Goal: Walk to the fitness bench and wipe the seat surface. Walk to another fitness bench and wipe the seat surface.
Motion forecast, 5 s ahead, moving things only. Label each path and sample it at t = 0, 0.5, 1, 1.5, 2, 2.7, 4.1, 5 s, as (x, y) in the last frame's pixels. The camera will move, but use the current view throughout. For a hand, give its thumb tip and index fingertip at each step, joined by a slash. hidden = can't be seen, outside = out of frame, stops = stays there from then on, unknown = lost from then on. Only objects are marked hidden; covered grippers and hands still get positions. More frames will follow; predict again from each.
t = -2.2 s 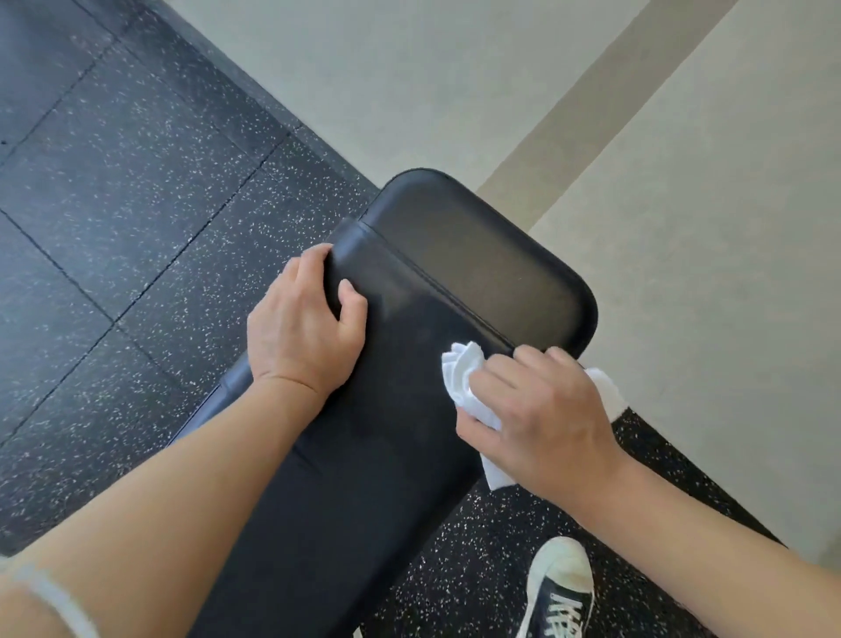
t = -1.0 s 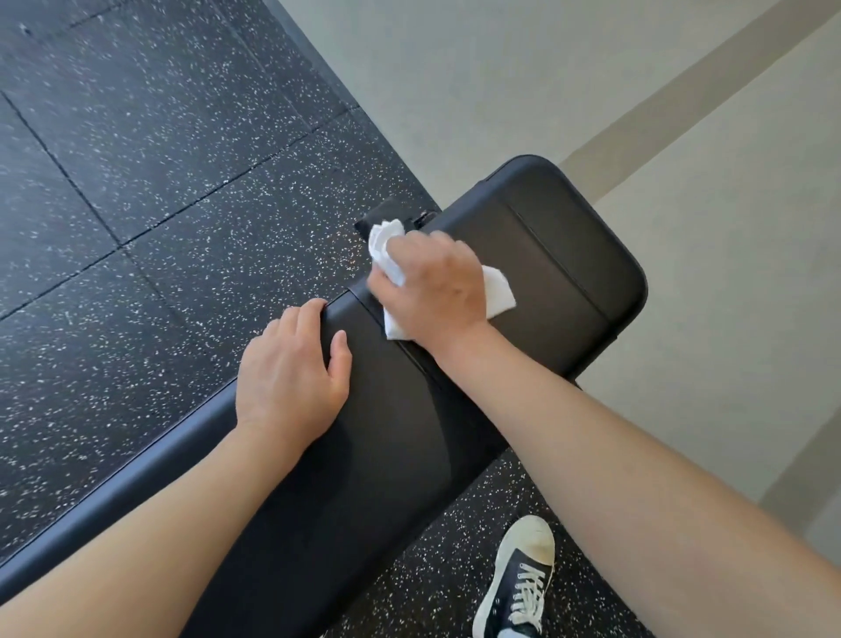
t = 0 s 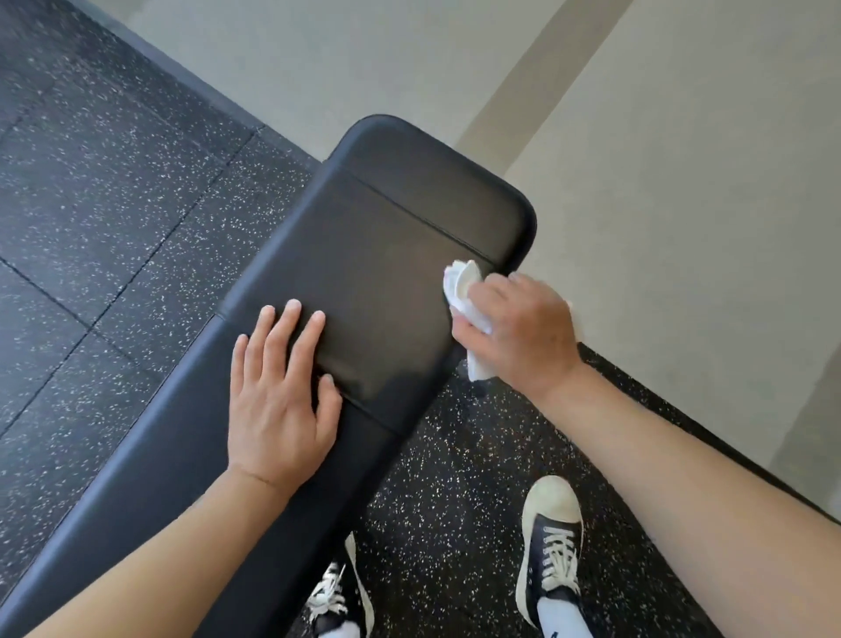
white cleaning wipe: (468, 300) (377, 362) (380, 315) (151, 432) (59, 479) hidden hidden hidden
left hand: (324, 375)/(315, 316) (322, 374)/(311, 316) (311, 375)/(311, 323) (114, 514)/(101, 463) outside unknown
right hand: (465, 301)/(485, 307) (396, 357)/(395, 343) (383, 324)/(398, 324) (157, 430)/(174, 421) (22, 489)/(73, 478) unknown

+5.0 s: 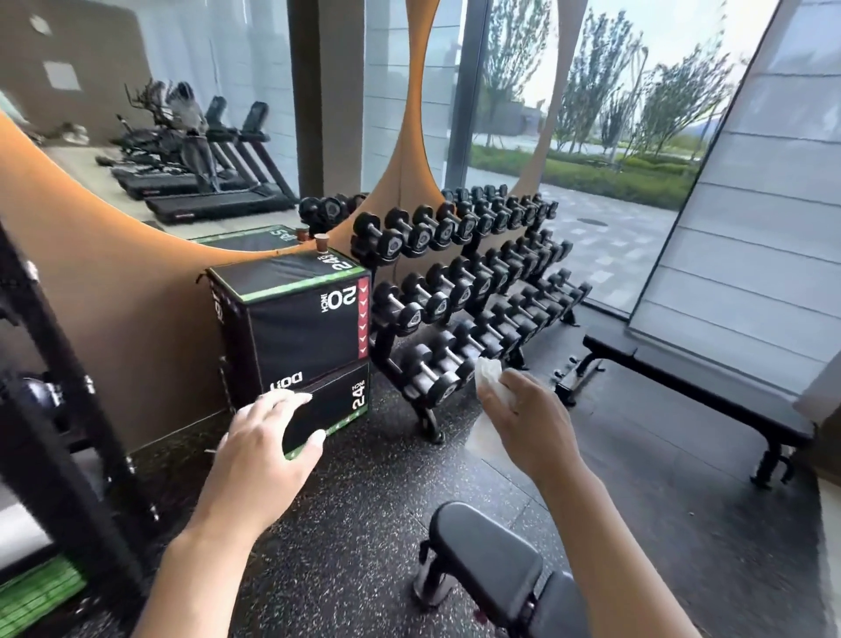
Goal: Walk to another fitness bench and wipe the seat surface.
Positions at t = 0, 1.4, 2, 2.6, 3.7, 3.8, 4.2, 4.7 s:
white cleaning wipe: (491, 401) (495, 283) (514, 275) (522, 260) (640, 257) (640, 255) (644, 244) (649, 236)
left hand: (319, 434)/(309, 397) (417, 270)/(414, 258) (454, 256)/(455, 248) (480, 251)/(485, 245) (597, 243)/(600, 239) (599, 242)/(602, 238) (609, 235)/(611, 231) (619, 228)/(621, 224)
right hand: (482, 383)/(504, 412) (491, 276)/(499, 288) (513, 271)/(518, 278) (519, 255)/(524, 261) (638, 255)/(643, 256) (638, 254)/(643, 255) (642, 243)/(646, 244) (647, 233)/(651, 236)

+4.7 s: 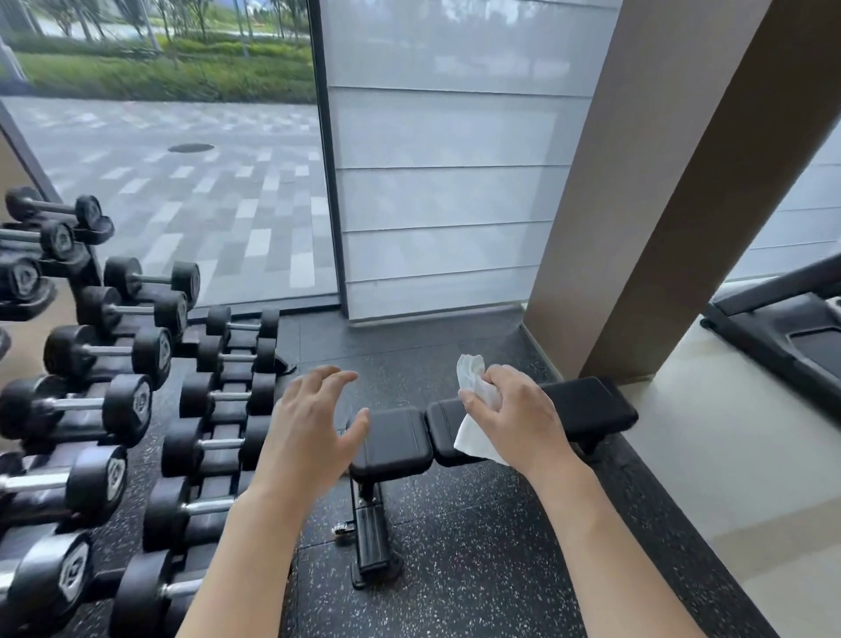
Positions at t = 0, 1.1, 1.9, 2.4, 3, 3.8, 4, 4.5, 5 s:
white cleaning wipe: (478, 397) (373, 333) (360, 387) (345, 420) (348, 417) (345, 412) (368, 416) (357, 422) (402, 402)
left hand: (366, 409)/(352, 371) (315, 330)/(306, 319) (328, 400)/(327, 396) (357, 454)/(347, 447) (367, 465)/(348, 454) (358, 442)/(349, 435) (360, 435)/(355, 428) stops
right hand: (466, 390)/(480, 391) (366, 333)/(380, 333) (356, 387)/(368, 386) (344, 422)/(350, 418) (346, 419)/(354, 416) (342, 413)/(350, 411) (366, 416)/(375, 416) (358, 421)/(365, 421) (399, 402)/(407, 404)

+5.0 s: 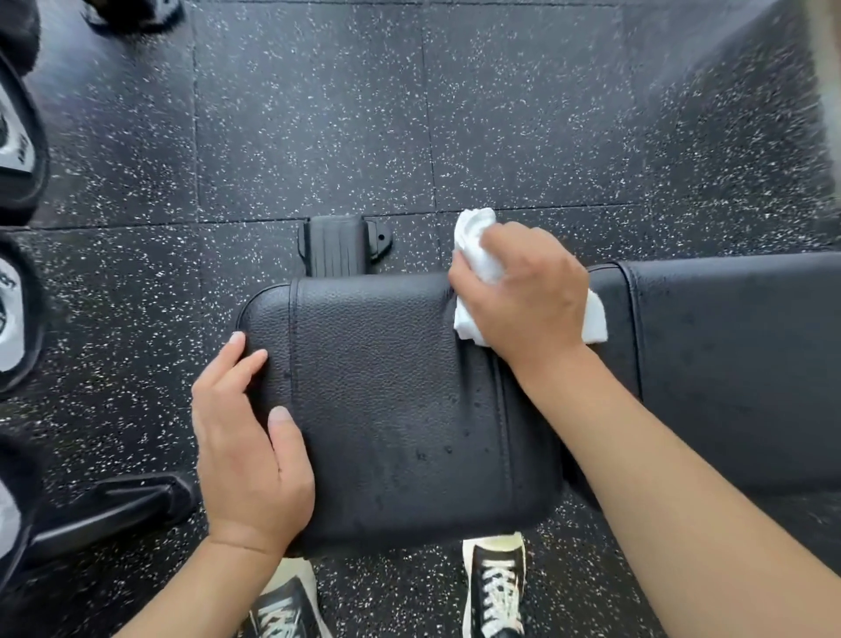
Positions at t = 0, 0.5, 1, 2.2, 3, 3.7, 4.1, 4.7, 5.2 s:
white cleaning wipe: (480, 259) (392, 489) (351, 422) (261, 326) (286, 384) (289, 462) (514, 381) (515, 456) (489, 301)
left hand: (274, 407)/(256, 351) (271, 409)/(255, 357) (270, 408)/(254, 356) (249, 497)/(231, 436) (249, 483)/(226, 427) (241, 476)/(224, 422) (275, 468)/(255, 413) (368, 333)/(363, 279) (367, 334)/(359, 283)
right hand: (463, 253)/(499, 276) (388, 492)/(423, 498) (350, 433)/(377, 425) (259, 327)/(287, 343) (278, 395)/(300, 404) (291, 468)/(315, 473) (503, 375)/(533, 404) (513, 447)/(538, 477) (488, 299)/(503, 294)

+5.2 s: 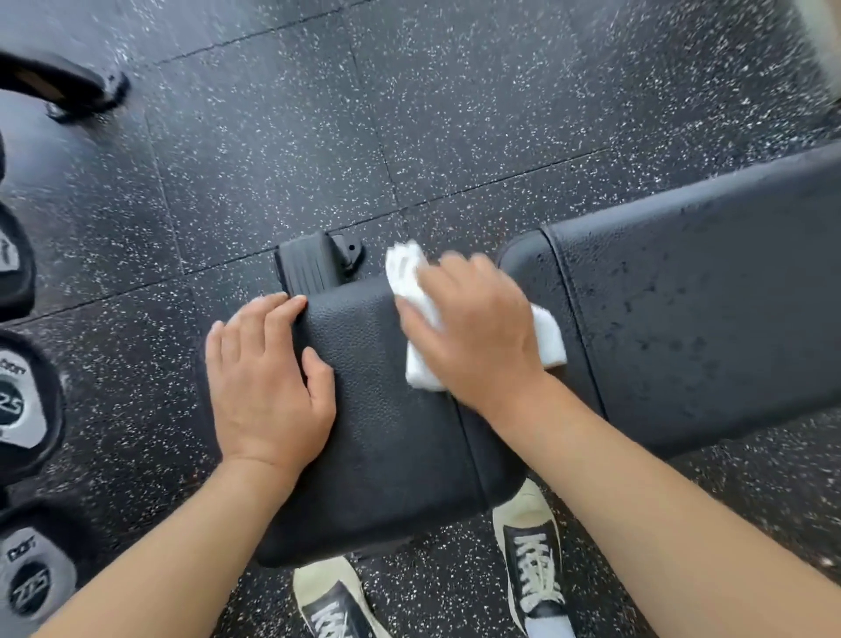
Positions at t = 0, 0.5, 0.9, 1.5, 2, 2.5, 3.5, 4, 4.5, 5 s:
white cleaning wipe: (414, 296) (393, 259) (329, 301) (294, 306) (314, 295) (434, 267) (424, 252) (511, 443) (490, 379) (475, 309)
left hand: (308, 352)/(293, 306) (309, 356)/(295, 304) (313, 360)/(296, 305) (314, 361)/(286, 314) (308, 368)/(309, 312) (298, 360)/(295, 325) (296, 355)/(296, 322) (374, 408)/(415, 369) (384, 396)/(407, 351) (385, 397)/(411, 350)
right hand: (411, 295)/(429, 285) (375, 250)/(411, 256) (294, 268)/(342, 273) (246, 292)/(281, 303) (264, 290)/(306, 288) (369, 258)/(418, 259) (416, 239)/(440, 253) (515, 447)/(528, 463) (466, 389)/(513, 367) (461, 309)/(494, 304)

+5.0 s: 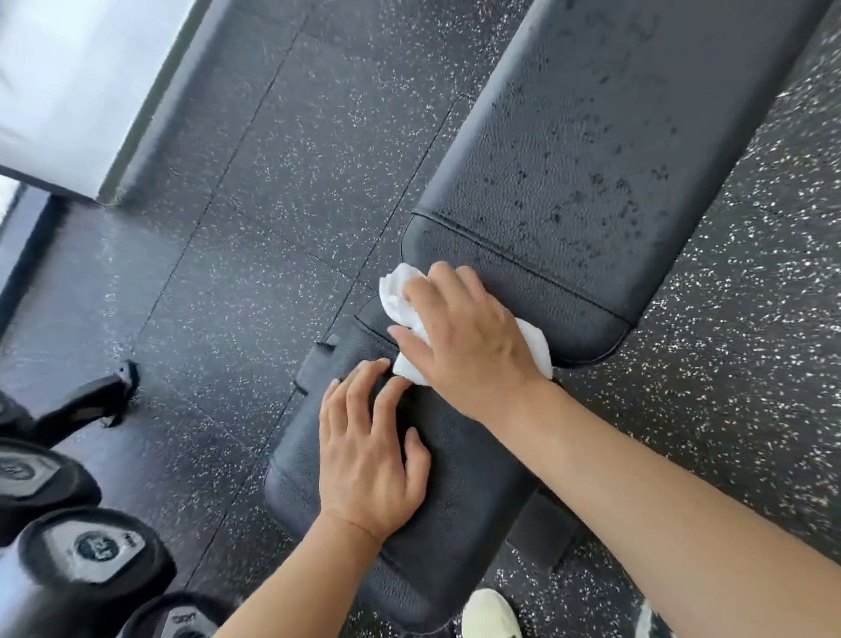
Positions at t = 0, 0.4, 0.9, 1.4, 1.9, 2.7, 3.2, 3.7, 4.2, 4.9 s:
white cleaning wipe: (407, 310) (467, 345) (569, 448) (480, 581) (536, 475) (424, 339) (380, 443) (267, 528) (353, 557) (295, 582)
left hand: (410, 427)/(400, 378) (410, 429)/(401, 377) (407, 427)/(398, 375) (405, 431)/(395, 378) (406, 430)/(397, 377) (409, 426)/(397, 376) (375, 540)/(357, 495) (370, 621)/(345, 588) outside outside/(285, 627)
right hand: (396, 320)/(420, 294) (458, 345)/(475, 345) (554, 442)/(579, 442) (518, 550)/(502, 557) (580, 453)/(563, 471) (421, 339)/(428, 327) (373, 444)/(384, 432) (263, 529)/(277, 526) outside/(380, 633) (294, 599)/(309, 578)

